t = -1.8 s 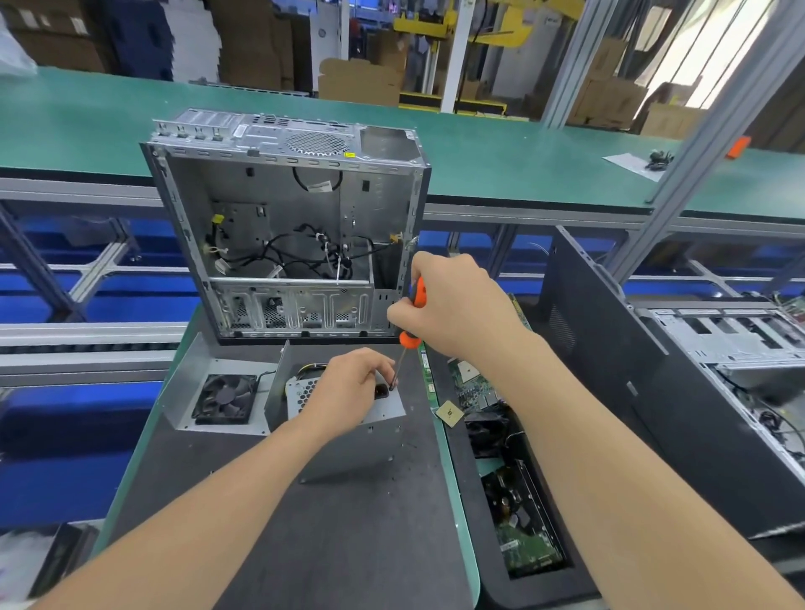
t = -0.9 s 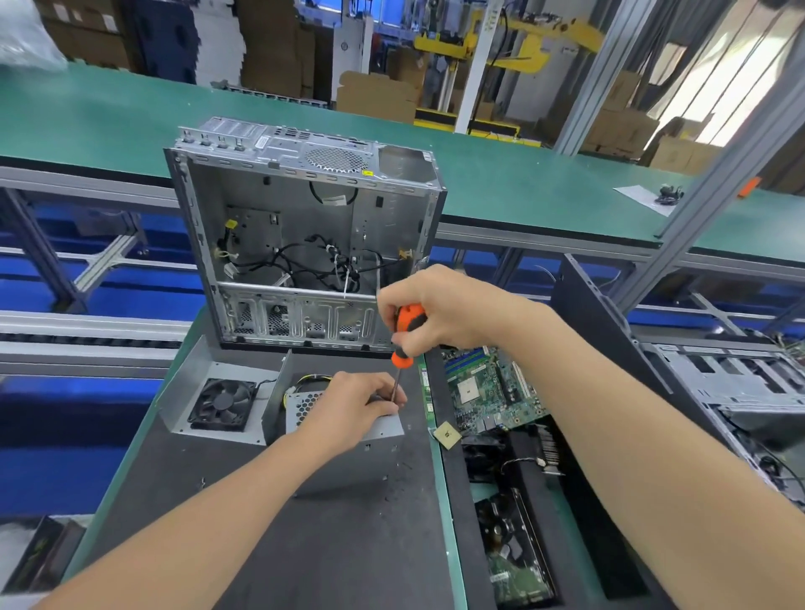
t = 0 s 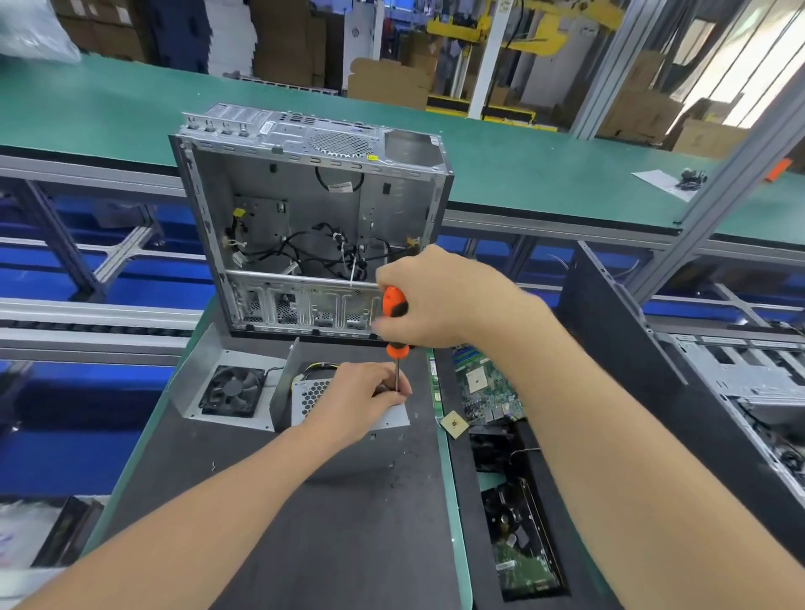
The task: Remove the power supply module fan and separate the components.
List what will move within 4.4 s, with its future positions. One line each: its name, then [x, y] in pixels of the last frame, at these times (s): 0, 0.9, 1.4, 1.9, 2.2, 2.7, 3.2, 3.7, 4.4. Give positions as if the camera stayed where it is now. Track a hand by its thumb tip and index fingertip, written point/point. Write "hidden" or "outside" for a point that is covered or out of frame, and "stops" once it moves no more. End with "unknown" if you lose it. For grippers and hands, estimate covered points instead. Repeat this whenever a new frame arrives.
orange and black screwdriver: [396, 337] [415, 344] [418, 330] [415, 336] [402, 332] [413, 339] [416, 341] [409, 340] [416, 336]
left hand: [397, 395]/[403, 398] [402, 391]/[404, 396] [406, 341]/[423, 334] [411, 346]/[424, 336] [407, 342]/[421, 353] [416, 344]/[430, 331] [419, 348]/[431, 335] [414, 349]/[424, 340] [413, 345]/[425, 343]
right hand: [376, 316]/[407, 310] [381, 291]/[431, 300] [428, 334]/[406, 319] [398, 283]/[431, 296] [410, 317]/[386, 330] [392, 300]/[413, 301] [380, 278]/[447, 298] [401, 332]/[396, 325] [427, 342]/[411, 338]

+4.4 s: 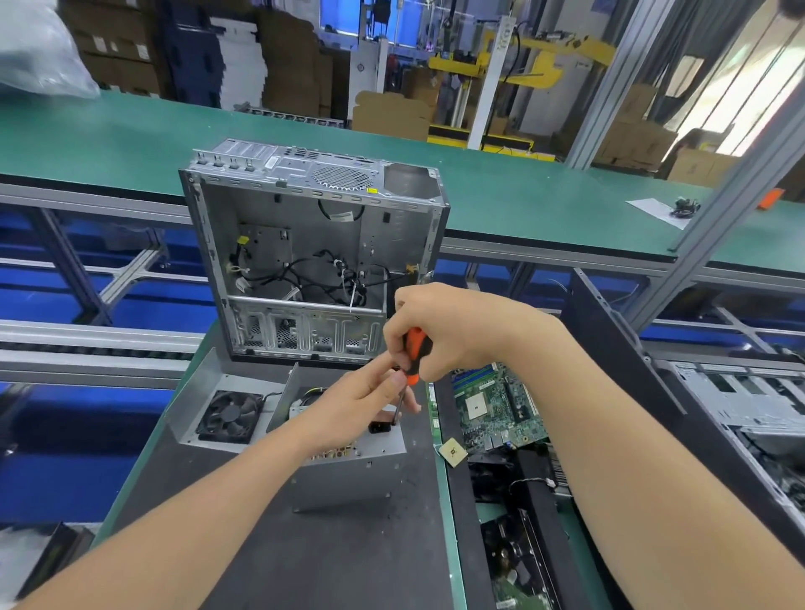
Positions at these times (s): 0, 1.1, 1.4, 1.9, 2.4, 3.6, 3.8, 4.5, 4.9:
left hand: [409, 373]/[421, 371] [405, 372]/[416, 364] [405, 376]/[416, 363] [402, 378]/[412, 363] [406, 370]/[419, 363] [405, 376]/[418, 359] [412, 382]/[423, 376] [386, 424]/[397, 420] [383, 411]/[380, 412]
right hand: [423, 371]/[407, 367] [380, 309]/[432, 323] [420, 360]/[405, 352] [382, 328]/[420, 327] [357, 319]/[425, 321] [393, 339]/[393, 334] [416, 360]/[387, 343] [401, 331]/[422, 320] [402, 318]/[425, 311]

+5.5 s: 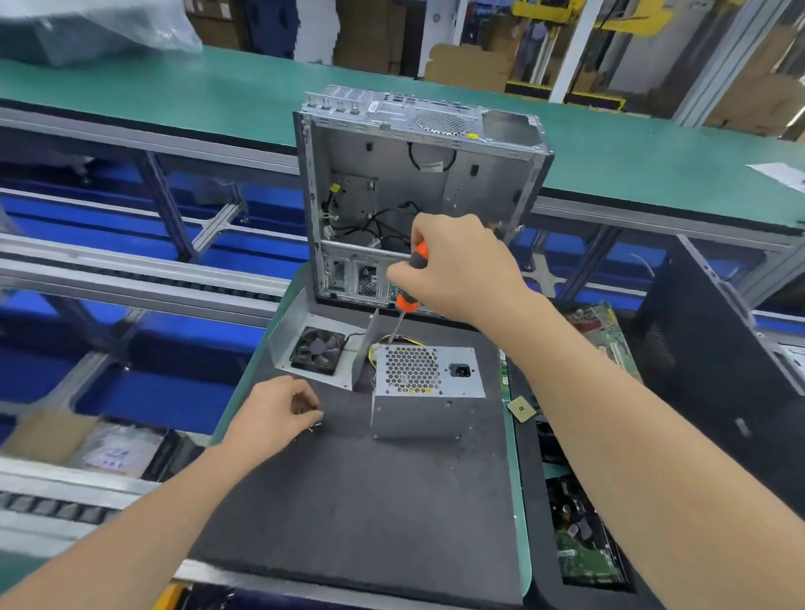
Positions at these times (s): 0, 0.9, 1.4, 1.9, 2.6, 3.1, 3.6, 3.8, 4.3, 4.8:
orange and black screwdriver: [409, 293] [476, 297] [474, 357] [469, 427] [452, 410] [449, 416] [447, 416] [448, 419] [436, 402] [437, 412]
open power supply unit with circuit board: [425, 391] [427, 395] [416, 437] [418, 458] [409, 451] [409, 446] [409, 447] [409, 445] [421, 455] [418, 467]
left hand: [319, 419]/[313, 414] [411, 371]/[401, 358] [389, 459]/[377, 435] [413, 451]/[419, 461] [431, 451]/[435, 448] [435, 458]/[435, 453] [434, 458]/[435, 455] [435, 451]/[435, 456] [446, 443]/[449, 436] [447, 456]/[446, 473]
right hand: [405, 264]/[426, 259] [479, 272]/[500, 270] [468, 332]/[493, 329] [462, 402]/[483, 396] [440, 400]/[459, 389] [438, 410]/[454, 400] [433, 415]/[450, 402] [430, 434]/[440, 405] [427, 405]/[453, 403] [419, 400]/[449, 401]

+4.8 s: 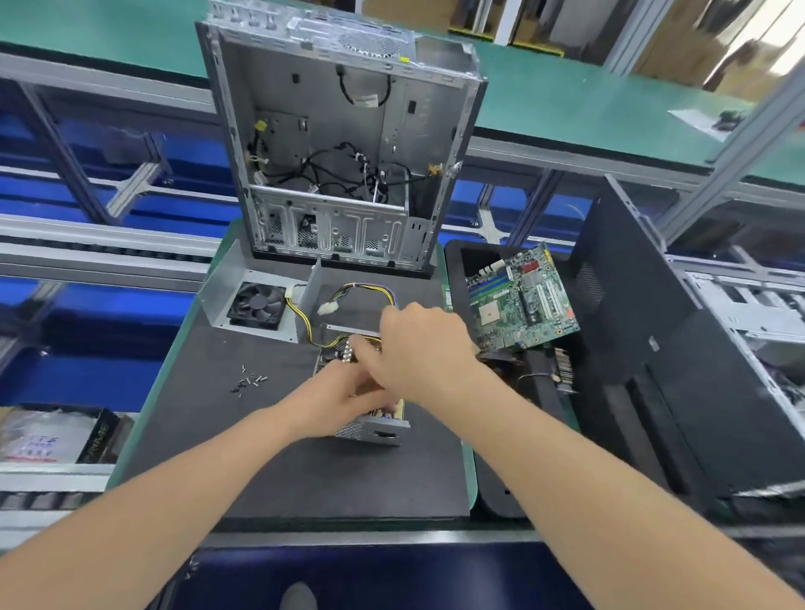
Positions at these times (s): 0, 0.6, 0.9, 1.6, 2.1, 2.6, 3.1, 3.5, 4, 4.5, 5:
orange and black screwdriver: [381, 349] [382, 360] [383, 366] [383, 374] [380, 361] [378, 349] [379, 368] [382, 368] [384, 369] [387, 369] [377, 365]
left hand: [394, 390]/[394, 406] [396, 390]/[388, 409] [394, 390]/[388, 408] [396, 397]/[379, 401] [383, 393]/[370, 410] [393, 387]/[390, 407] [391, 389]/[390, 395] [391, 393]/[378, 408] [394, 391]/[396, 409] [397, 390]/[389, 403] [391, 388]/[385, 397]
right hand: [362, 338]/[393, 337] [363, 332]/[392, 338] [377, 381]/[378, 369] [382, 392]/[377, 380] [364, 344]/[373, 344] [355, 330]/[394, 337] [383, 388]/[369, 376] [366, 368]/[369, 357] [356, 332]/[394, 338] [386, 391]/[375, 368] [376, 386]/[367, 377]

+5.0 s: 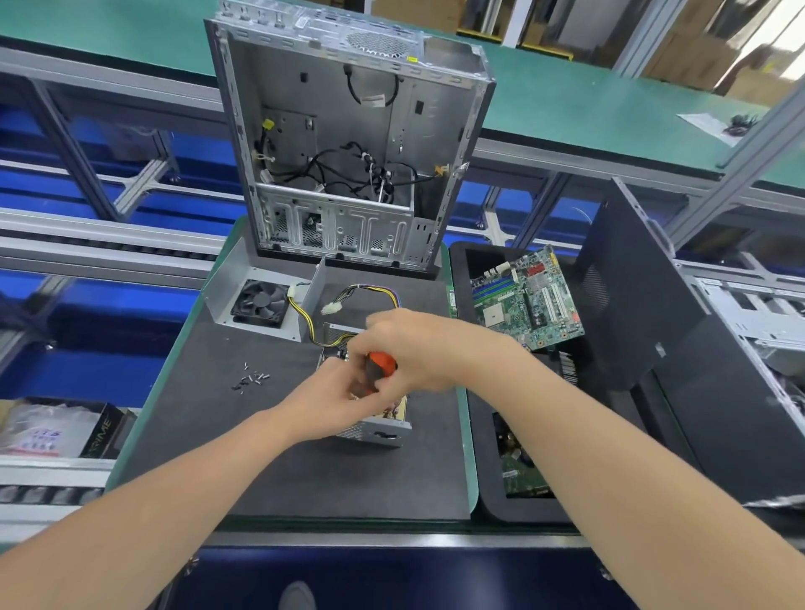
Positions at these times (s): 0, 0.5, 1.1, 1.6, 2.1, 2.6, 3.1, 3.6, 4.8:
orange and black screwdriver: [380, 366] [378, 354] [380, 366] [382, 377] [383, 358] [380, 360] [376, 345] [387, 325] [360, 265]
open power supply unit with circuit board: [365, 401] [364, 400] [364, 399] [364, 399] [366, 400] [358, 391] [358, 391] [357, 392] [360, 385]
left hand: [393, 390]/[387, 398] [397, 391]/[395, 395] [398, 393]/[394, 400] [392, 397]/[383, 408] [390, 396]/[392, 390] [371, 385]/[381, 368] [373, 382]/[369, 364] [363, 383]/[377, 362] [289, 368]/[286, 364]
right hand: [378, 388]/[369, 378] [359, 347]/[393, 352] [350, 350]/[395, 348] [381, 393]/[368, 377] [377, 371]/[377, 360] [354, 353]/[373, 335] [353, 337]/[361, 317] [367, 315]/[376, 298] [346, 249]/[360, 237]

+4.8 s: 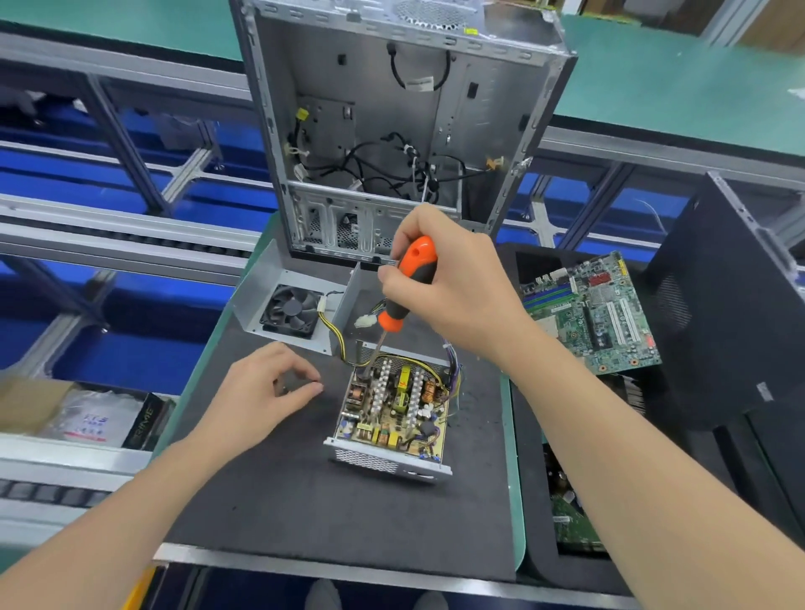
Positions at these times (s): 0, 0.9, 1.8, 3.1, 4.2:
orange and black screwdriver: [401, 297] [445, 299] [470, 463] stops
open power supply unit with circuit board: [395, 410] [395, 410] [395, 413] [400, 415] [412, 424]
left hand: [317, 392]/[314, 388] [317, 352]/[326, 355] [354, 354]/[356, 340] [383, 402]/[389, 367] [412, 420]/[427, 407]
right hand: [384, 271]/[401, 258] [466, 290]/[498, 294] [459, 405]/[469, 395] [453, 383]/[456, 386] [432, 452]/[443, 462]

